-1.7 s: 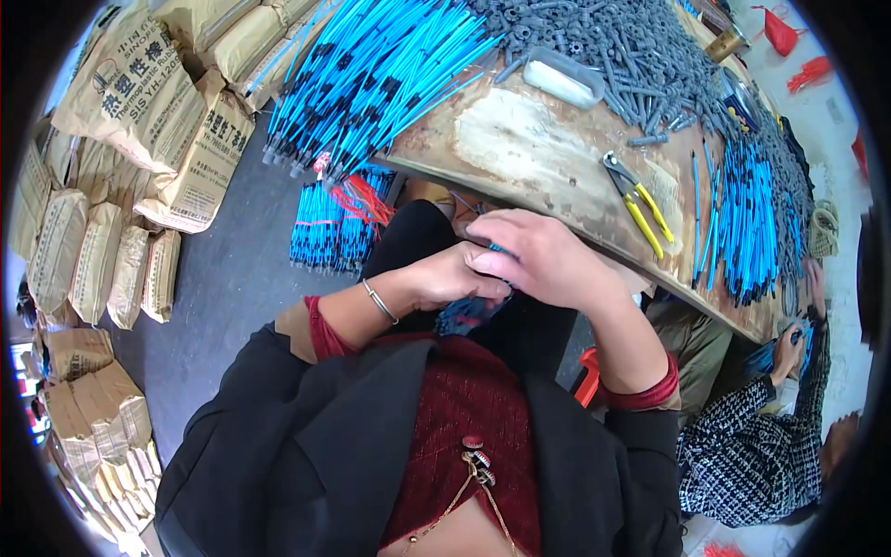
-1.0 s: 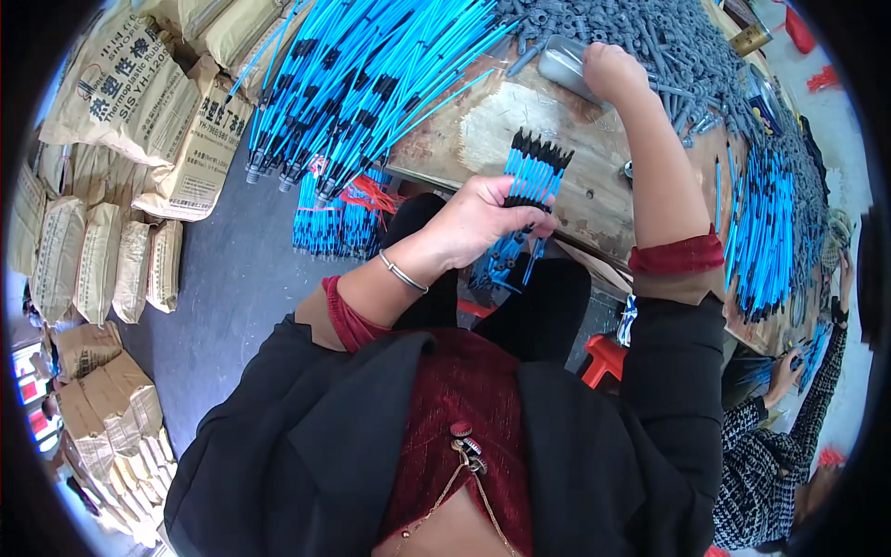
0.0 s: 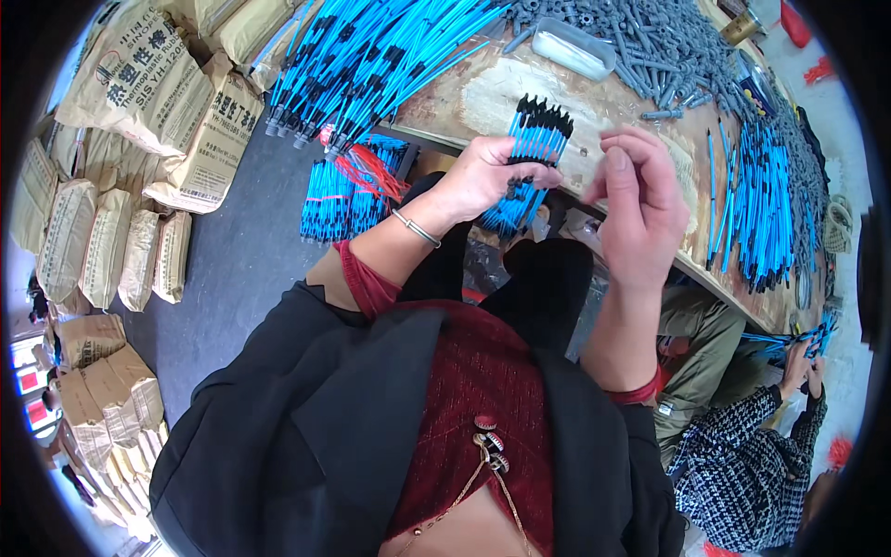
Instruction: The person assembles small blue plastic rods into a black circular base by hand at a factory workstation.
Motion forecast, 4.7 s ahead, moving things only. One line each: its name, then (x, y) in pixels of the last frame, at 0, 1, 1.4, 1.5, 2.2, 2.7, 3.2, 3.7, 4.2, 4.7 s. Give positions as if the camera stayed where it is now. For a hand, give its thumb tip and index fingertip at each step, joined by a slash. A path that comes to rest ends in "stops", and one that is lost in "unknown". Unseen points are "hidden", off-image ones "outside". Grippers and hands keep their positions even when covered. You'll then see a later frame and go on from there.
thin metal wire: hidden (603, 126) (600, 120) (599, 120) (580, 109) (573, 108) (566, 101) (562, 101) (557, 104) (555, 102)
right hand: (601, 159)/(594, 152) (607, 147)/(601, 126) (613, 142)/(603, 123) (611, 138)/(603, 121) (595, 124)/(589, 109) (589, 122)/(585, 107) (586, 118)/(580, 104) (587, 121)/(575, 101) (589, 125)/(568, 101) (590, 128)/(568, 102)

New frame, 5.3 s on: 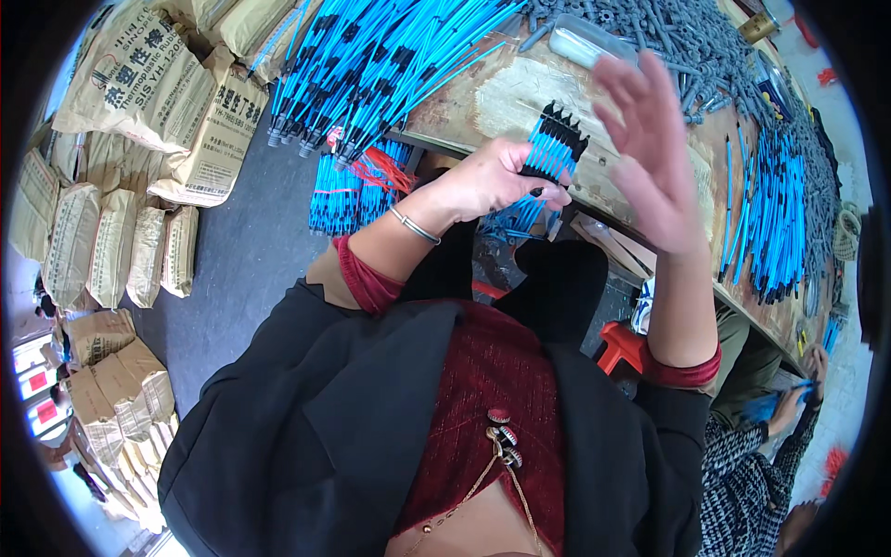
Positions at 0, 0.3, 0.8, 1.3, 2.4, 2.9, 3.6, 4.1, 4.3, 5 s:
bundle of blue rods with black tips: (540, 175) (539, 201) (545, 200) (548, 192) (552, 190) (552, 188) (548, 188) (548, 189) stops
thin metal wire: (574, 153) (571, 171) (567, 195) (563, 181) (567, 175) (566, 174) (562, 176) (563, 179) (558, 177) (554, 180)
thin metal wire: hidden hidden hidden (626, 177) (627, 167) hidden hidden (605, 159) (606, 156) (596, 156)
left hand: (558, 193)/(569, 184) (551, 220)/(570, 210) (557, 216)/(577, 205) (559, 211)/(573, 204) (567, 206)/(581, 195) (567, 204)/(581, 191) (562, 208)/(577, 194) (560, 210)/(574, 199) (561, 210)/(577, 200) (558, 215)/(575, 207)
right hand: (615, 128)/(621, 70) (621, 49)/(621, 41) (613, 47)/(613, 43) (642, 201)/(643, 185) (647, 193)/(645, 170) unknown

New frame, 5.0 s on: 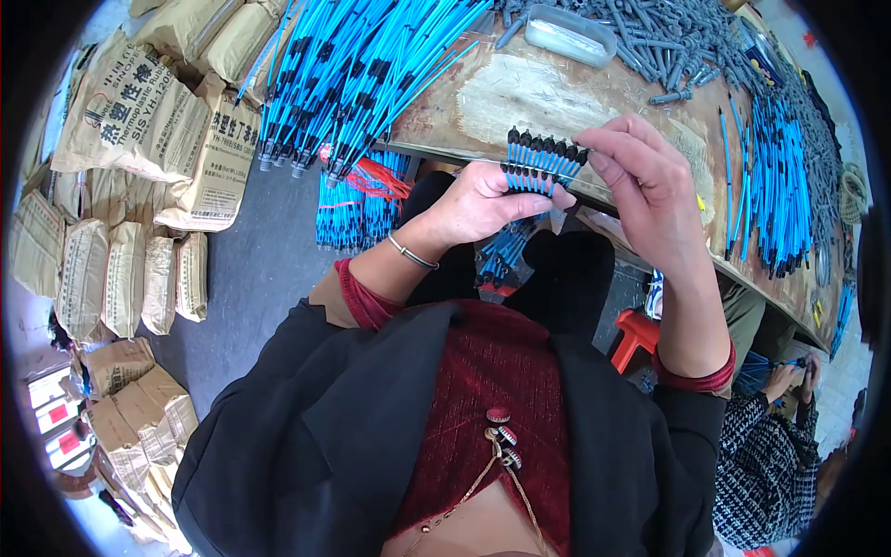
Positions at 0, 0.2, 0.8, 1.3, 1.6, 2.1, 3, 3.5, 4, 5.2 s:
bundle of blue rods with black tips: (530, 187) (533, 188) (531, 189) (531, 192) (532, 191) (534, 188) (551, 135) (535, 273) (536, 241) (541, 250)
thin metal wire: (540, 171) (545, 173) (546, 177) (545, 179) (544, 179) (542, 173) (519, 288) (500, 362) (510, 339) (519, 324)
thin metal wire: (574, 142) (572, 143) hidden hidden hidden hidden hidden (529, 331) (555, 289) (561, 271)
left hand: (548, 206)/(564, 196) (547, 207)/(565, 199) (550, 209)/(566, 199) (552, 208)/(568, 198) (550, 211)/(567, 202) (551, 205)/(567, 195) (598, 116)/(608, 85) (536, 289)/(558, 271) (504, 273)/(517, 261) (526, 268)/(545, 260)
right hand: (599, 158)/(585, 140) (603, 161)/(585, 141) (587, 170)/(579, 140) (582, 174)/(569, 136) (576, 171)/(564, 138) (575, 158)/(566, 127) (657, 394)/(666, 211) (653, 89)/(654, 79) (576, 32)/(579, 36) (619, 186)/(613, 171)

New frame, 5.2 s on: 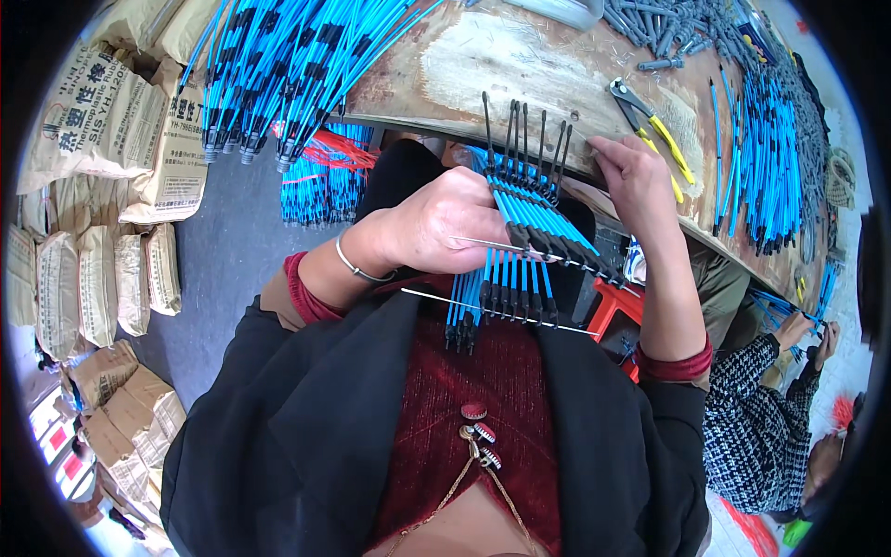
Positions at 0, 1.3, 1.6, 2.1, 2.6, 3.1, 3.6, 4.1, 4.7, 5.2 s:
bundle of blue rods with black tips: (521, 231) (505, 216) (508, 215) (507, 214) (506, 210) (505, 207) (501, 199) stops
thin metal wire: (498, 315) (487, 289) (490, 285) (491, 280) (490, 274) (491, 272) (487, 265) stops
thin metal wire: (543, 255) (523, 236) (532, 236) (533, 229) (532, 224) (533, 223) (527, 216) stops
right hand: (604, 156)/(598, 140) (593, 129)/(564, 114) (605, 136)/(579, 122) (602, 134)/(577, 120) (595, 129)/(575, 117) (594, 126)/(573, 114) (579, 103)/(546, 83) (573, 112)/(523, 91) (581, 118)/(554, 104) (581, 120)/(555, 108)

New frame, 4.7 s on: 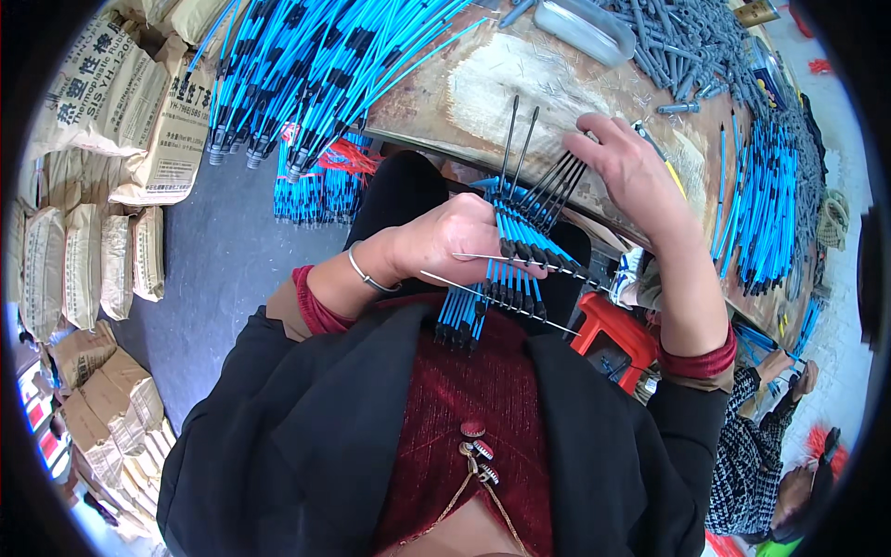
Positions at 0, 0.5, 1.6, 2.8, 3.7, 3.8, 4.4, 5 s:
bundle of blue rods with black tips: (514, 237) (515, 234) (510, 229) (507, 227) (507, 224) (506, 223) (502, 235) (465, 343)
thin metal wire: (500, 302) (499, 298) (492, 287) (480, 281) (476, 270) (474, 270) (477, 273) (454, 388)
thin metal wire: (539, 265) (541, 260) (532, 239) (524, 233) (522, 222) (520, 222) (526, 229) (497, 360)
left hand: (517, 281)/(540, 272) (517, 273)/(542, 270) (514, 273)/(546, 262) (517, 261)/(537, 261) (509, 265)/(538, 252) (509, 268)/(536, 256) (510, 275)/(533, 261) (467, 364)/(483, 359)
right hand: (600, 160)/(575, 141) (600, 161)/(576, 146) (593, 150)/(571, 137) (576, 141)/(554, 126) (575, 139)/(555, 123) (576, 139)/(555, 122) (568, 141)/(533, 122) (480, 297)/(460, 284)

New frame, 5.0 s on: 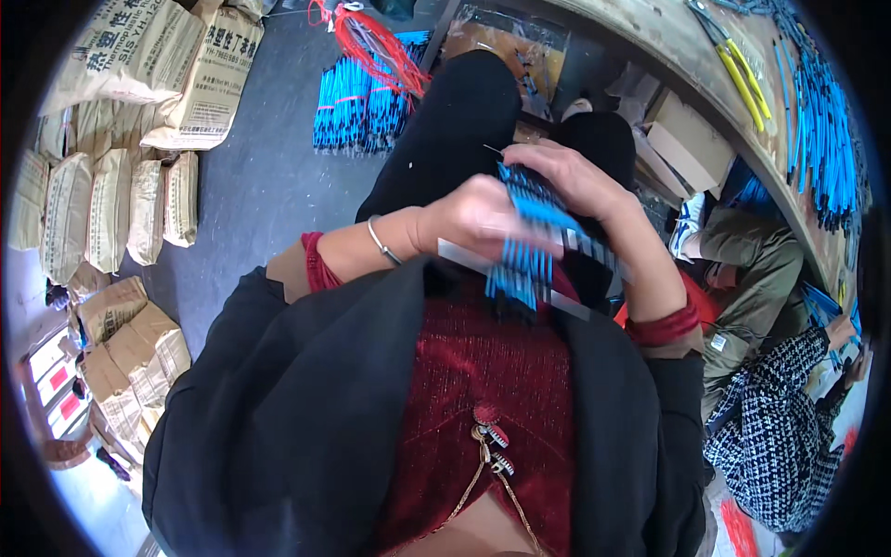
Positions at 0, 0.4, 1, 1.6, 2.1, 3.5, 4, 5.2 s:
bundle of blue rods with black tips: (526, 230) (591, 130) (598, 121) (585, 104) (581, 102) (571, 106) (570, 104) (569, 98)
thin metal wire: (512, 278) (592, 80) (624, 70) (602, 59) (595, 68) (583, 63) (593, 58) (594, 53)
thin metal wire: (571, 240) (619, 71) (627, 64) (608, 54) (600, 65) (582, 55) (597, 46) (596, 40)
left hand: (531, 244)/(552, 238) (602, 146)/(616, 141) (589, 134)/(591, 94) (597, 67)/(604, 60) (577, 23)/outside outside (538, 1)/outside (551, 40)/outside
right hand: (542, 184)/(519, 164) (587, 168)/(590, 114) (566, 111)/(614, 90) (560, 93)/(589, 76) (565, 89)/(586, 81) (551, 98)/(571, 88) (551, 88)/(574, 76) (547, 81)/(575, 72)

